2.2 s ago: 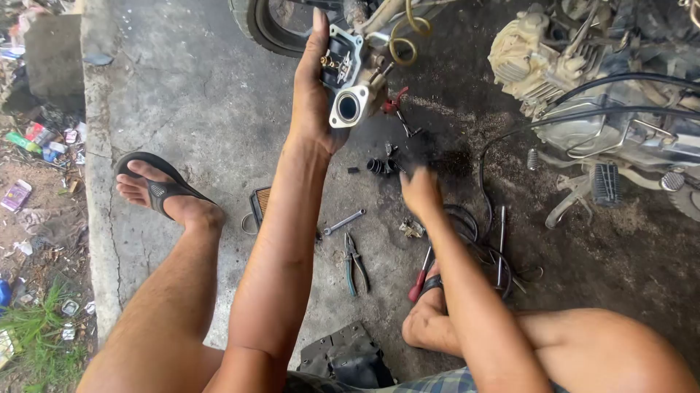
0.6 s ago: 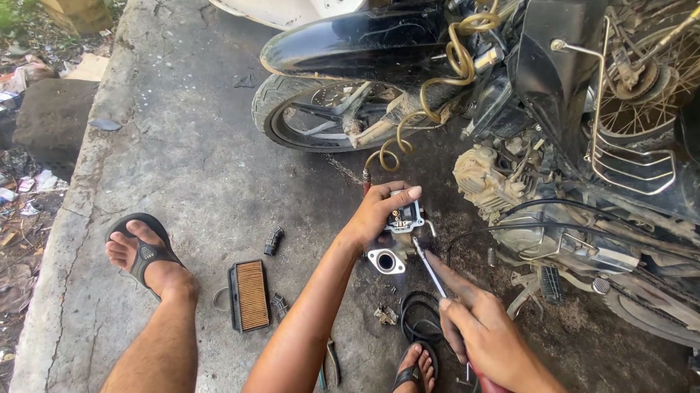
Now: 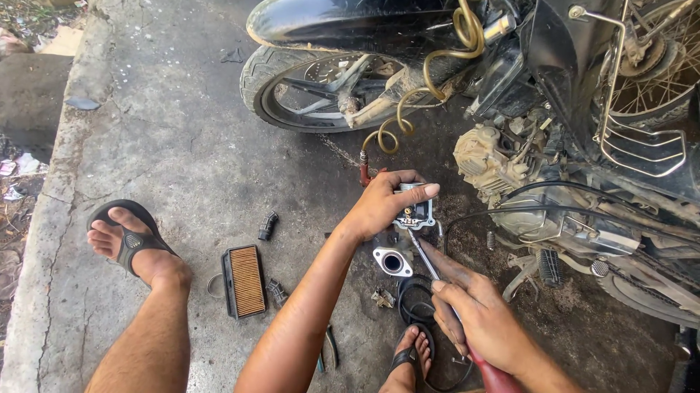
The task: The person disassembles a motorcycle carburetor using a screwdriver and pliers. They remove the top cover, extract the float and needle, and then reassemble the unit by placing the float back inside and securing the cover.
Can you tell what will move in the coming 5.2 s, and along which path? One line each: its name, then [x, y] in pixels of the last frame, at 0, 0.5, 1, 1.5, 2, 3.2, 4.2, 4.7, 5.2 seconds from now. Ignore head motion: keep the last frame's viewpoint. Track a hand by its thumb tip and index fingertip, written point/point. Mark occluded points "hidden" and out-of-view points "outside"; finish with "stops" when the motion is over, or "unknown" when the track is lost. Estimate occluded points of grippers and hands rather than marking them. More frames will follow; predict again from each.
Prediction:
metal carburetor with intake pipe: [410, 222] [411, 223] [408, 225] [405, 225] [403, 224] [401, 224] [419, 207] [469, 206] [496, 195]
red-handled screwdriver: [459, 320] [452, 321] [439, 323] [427, 326] [419, 329] [413, 320] [471, 271] [532, 278] [604, 258]
left hand: [432, 190]/[426, 199] [433, 193]/[425, 198] [430, 197]/[421, 199] [426, 197]/[417, 197] [425, 197]/[414, 196] [422, 196]/[413, 199] [399, 171]/[418, 169] [446, 193]/[469, 171] [478, 263]/[503, 155]
right hand: [438, 284]/[415, 243] [431, 282]/[412, 245] [423, 284]/[410, 247] [416, 286]/[404, 250] [407, 284]/[399, 246] [401, 273]/[390, 240] [463, 220]/[458, 241] [484, 217]/[469, 224] [505, 215]/[494, 205]

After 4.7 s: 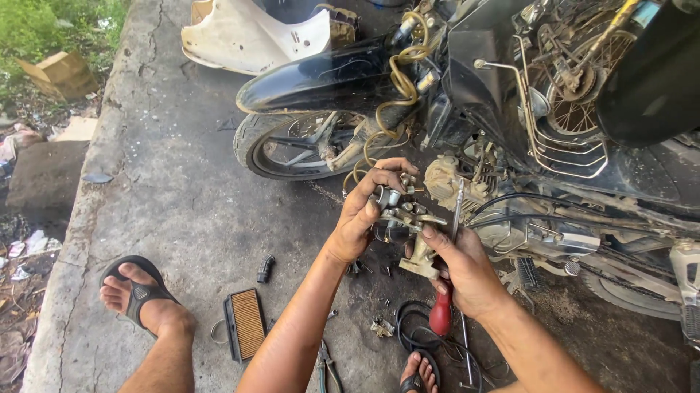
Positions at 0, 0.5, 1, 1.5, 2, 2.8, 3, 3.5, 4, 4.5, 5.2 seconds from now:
metal carburetor with intake pipe: [409, 222] [428, 210] stops
red-handled screwdriver: [448, 267] [483, 241] [488, 239] stops
left hand: [374, 210]/[401, 194] [417, 265]/[419, 178] [418, 251]/[423, 190] [420, 253]/[425, 191] [416, 249]/[427, 192] [417, 251]/[429, 192] [416, 251]/[430, 192] [415, 249]/[427, 194] [416, 251]/[429, 193] [399, 239]/[429, 188] [399, 239]/[431, 188]
right hand: [427, 230]/[422, 239] [442, 226]/[437, 221] [441, 232]/[445, 214] stops

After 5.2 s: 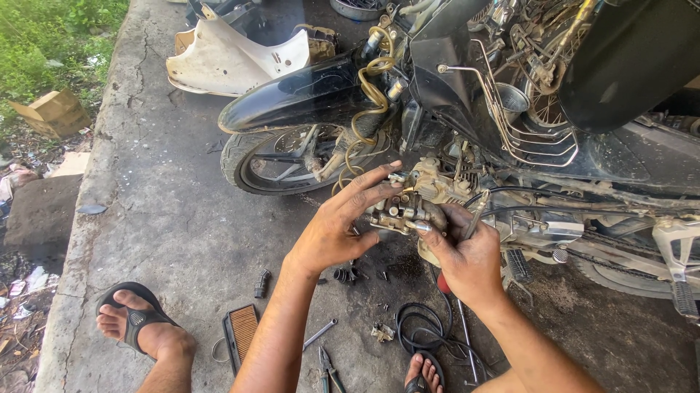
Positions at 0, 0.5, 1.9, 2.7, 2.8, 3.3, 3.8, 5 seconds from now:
red-handled screwdriver: [466, 236] [465, 237] [458, 253] [445, 281] [445, 281] [443, 284] [443, 284] [474, 235]
left hand: [378, 239]/[400, 188] [379, 240]/[398, 185] [390, 245]/[394, 180] [392, 242]/[394, 177] [392, 241]/[394, 176] [393, 243]/[396, 178] [393, 243]/[396, 179] [397, 251]/[399, 182]
right hand: [422, 229]/[424, 212] [422, 230]/[422, 215] [423, 219]/[419, 230] [433, 220]/[419, 235] [433, 220]/[419, 234] [432, 221]/[415, 237] [432, 223]/[415, 237] [430, 230]/[432, 223]

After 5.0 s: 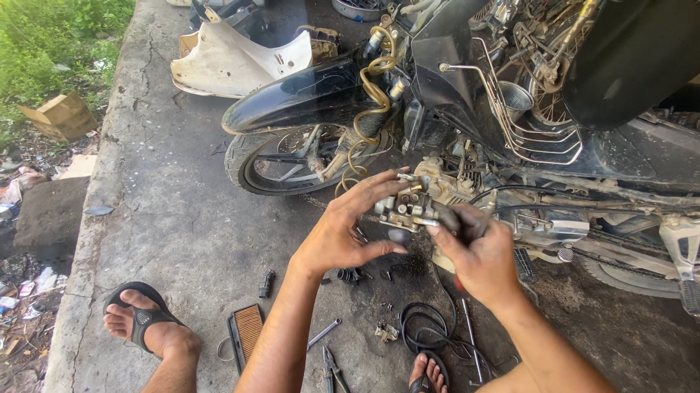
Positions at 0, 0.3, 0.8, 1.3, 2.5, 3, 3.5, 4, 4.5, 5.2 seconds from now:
red-handled screwdriver: [477, 235] [501, 225] [506, 232] [510, 223] stops
left hand: [399, 251]/[400, 182] [406, 254]/[409, 191] [405, 252]/[414, 195] [410, 256]/[416, 192] [407, 257]/[413, 194] [408, 258]/[415, 194] [405, 255]/[414, 193] [406, 259]/[411, 192] [406, 263]/[412, 191] [404, 254]/[402, 178]
right hand: [433, 230]/[434, 223] [440, 235]/[446, 218] stops

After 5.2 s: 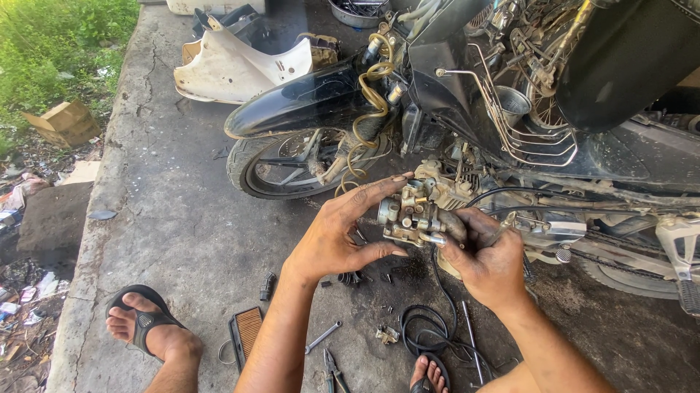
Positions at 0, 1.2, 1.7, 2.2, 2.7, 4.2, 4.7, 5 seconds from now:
left hand: [401, 256]/[398, 181] [402, 266]/[399, 179] [399, 258]/[394, 178] [402, 274]/[398, 178] [399, 262]/[396, 177] [405, 259]/[402, 176] stops

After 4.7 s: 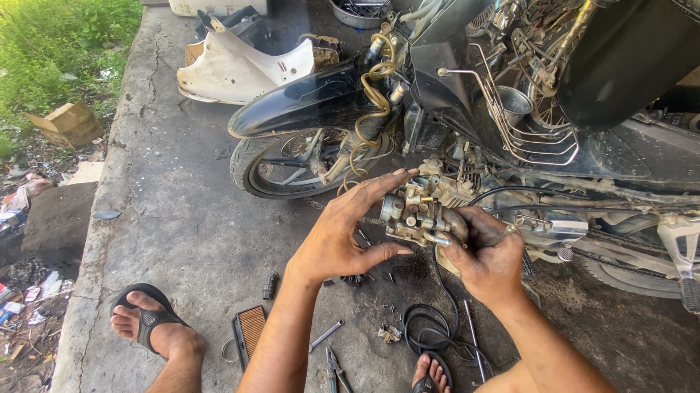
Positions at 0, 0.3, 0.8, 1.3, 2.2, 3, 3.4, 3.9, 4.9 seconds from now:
left hand: [405, 256]/[401, 173] [407, 261]/[406, 175] [387, 242]/[404, 179] [389, 240]/[405, 179] [388, 237]/[403, 175] [394, 249]/[407, 176] [389, 241]/[404, 174] [392, 243]/[405, 175] [391, 247]/[403, 175]

